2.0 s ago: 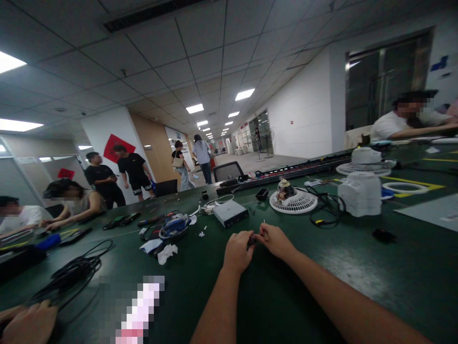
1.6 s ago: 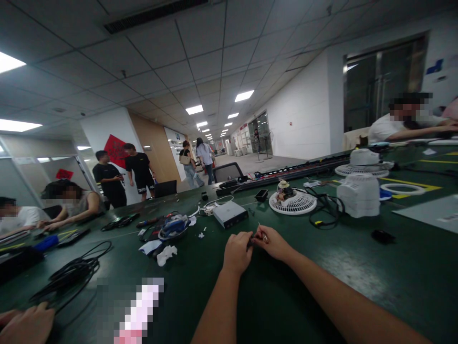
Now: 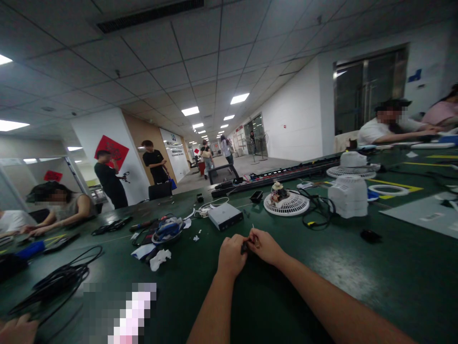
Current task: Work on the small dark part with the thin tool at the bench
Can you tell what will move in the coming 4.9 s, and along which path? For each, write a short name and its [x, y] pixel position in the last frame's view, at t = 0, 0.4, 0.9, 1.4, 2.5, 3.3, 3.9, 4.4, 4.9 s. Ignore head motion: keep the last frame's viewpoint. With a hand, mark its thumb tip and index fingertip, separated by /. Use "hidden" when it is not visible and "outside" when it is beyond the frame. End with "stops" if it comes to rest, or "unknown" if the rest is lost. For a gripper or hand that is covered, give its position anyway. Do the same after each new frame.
left hand: [244, 250]/[249, 242] [243, 250]/[249, 242] [239, 245]/[242, 237] stops
right hand: [250, 244]/[253, 243] [251, 245]/[253, 243] [248, 228]/[245, 232] [248, 227]/[247, 240] stops

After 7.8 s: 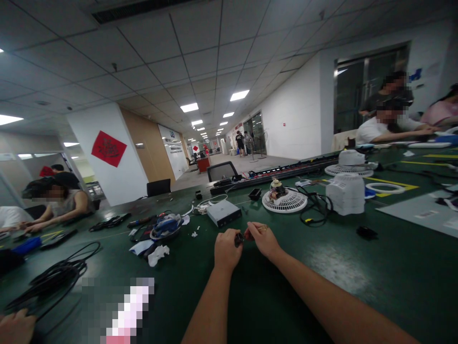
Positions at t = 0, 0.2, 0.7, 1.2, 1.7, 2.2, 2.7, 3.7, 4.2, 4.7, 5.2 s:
thin red-handled screwdriver: [248, 233] [249, 236] [248, 234] [250, 234] [247, 236] [247, 235] [257, 228] [251, 226] stops
right hand: [247, 222]/[247, 236] [247, 223]/[247, 239] [247, 223]/[246, 237] [249, 223]/[248, 236] [246, 225]/[246, 239] [246, 226]/[247, 239] [251, 219]/[251, 227] [243, 234]/[252, 233] [245, 235]/[253, 231] [244, 237]/[251, 236] [244, 233]/[251, 236]

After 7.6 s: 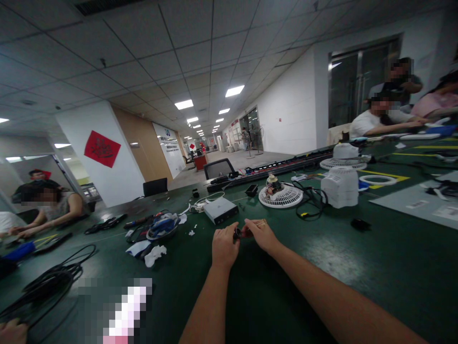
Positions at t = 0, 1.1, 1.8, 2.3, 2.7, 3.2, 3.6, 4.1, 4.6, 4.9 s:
thin red-handled screwdriver: [246, 229] [248, 229] [247, 230] [247, 229] [246, 230] [247, 231] [246, 230] [254, 221] [254, 230] [252, 229]
right hand: [244, 218]/[243, 232] [245, 217]/[246, 230] [244, 220]/[245, 232] [245, 218]/[246, 230] [245, 220]/[245, 231] [245, 220]/[245, 232] [245, 220]/[245, 233] [249, 214]/[249, 226] [253, 243]/[253, 237] unknown

